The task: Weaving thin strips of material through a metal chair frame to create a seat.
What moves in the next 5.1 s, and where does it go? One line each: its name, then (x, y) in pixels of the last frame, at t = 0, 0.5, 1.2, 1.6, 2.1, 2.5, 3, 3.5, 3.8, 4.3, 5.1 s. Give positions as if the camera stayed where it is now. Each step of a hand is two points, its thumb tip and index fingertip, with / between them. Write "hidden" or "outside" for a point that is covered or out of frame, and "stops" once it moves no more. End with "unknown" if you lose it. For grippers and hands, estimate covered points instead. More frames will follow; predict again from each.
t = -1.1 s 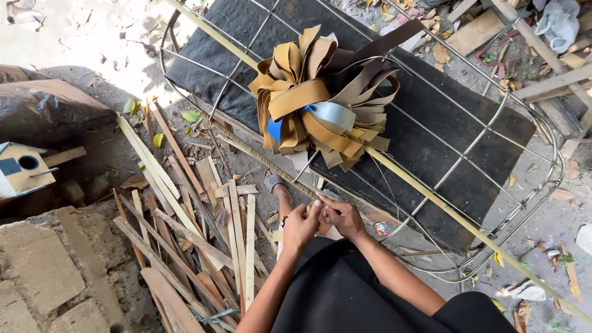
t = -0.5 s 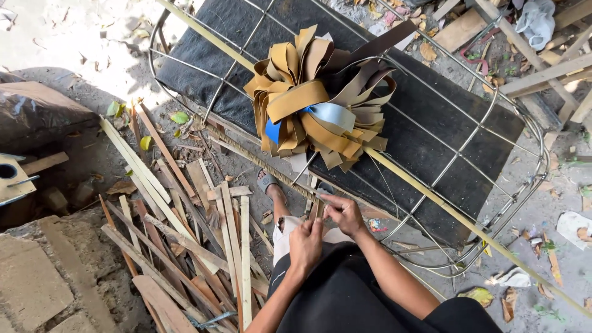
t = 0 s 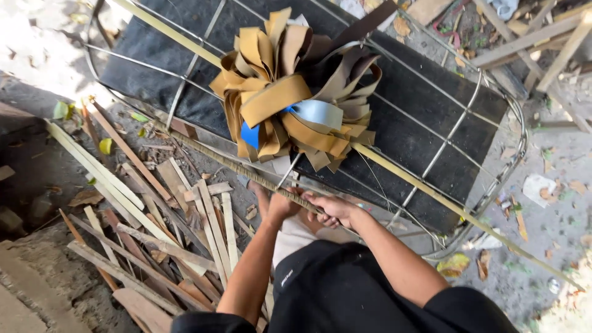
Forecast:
tan weaving strip: (313, 206) (326, 197) (311, 220) (310, 222) (295, 190) (336, 213) (314, 244) (322, 201) (326, 199) (329, 199) (314, 229)
left hand: (310, 196)/(301, 200) (288, 210)/(302, 222) (310, 216)/(315, 234) (310, 238)/(318, 257) (322, 194)/(315, 201) (302, 210)/(315, 226) (316, 239)/(325, 247) (333, 205)/(326, 205) (314, 209)/(310, 198) (329, 213)/(327, 211) (311, 229)/(313, 249)
right hand: (307, 194)/(311, 217) (318, 209)/(312, 203) (334, 223)/(331, 218) (317, 212)/(313, 215) (312, 194)/(321, 217) (324, 235)/(323, 236) (324, 208)/(323, 218) (317, 204)/(320, 222) (316, 201)/(325, 225) (335, 221)/(326, 222) (320, 201)/(324, 225)

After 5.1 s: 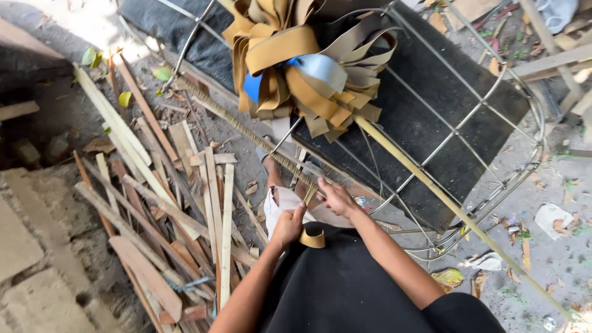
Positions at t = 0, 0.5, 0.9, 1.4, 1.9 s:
tan weaving strip: (308, 203) (312, 181) (330, 174) (319, 207) hidden
left hand: (305, 202)/(303, 223) (308, 184)/(301, 181) (327, 186)/(324, 175) (326, 218)/(312, 245) (328, 175)/(326, 175)
right hand: (317, 173)/(318, 198) (319, 175)/(320, 193) (326, 187)/(325, 200) (324, 191)/(319, 177) (321, 169)/(325, 197)

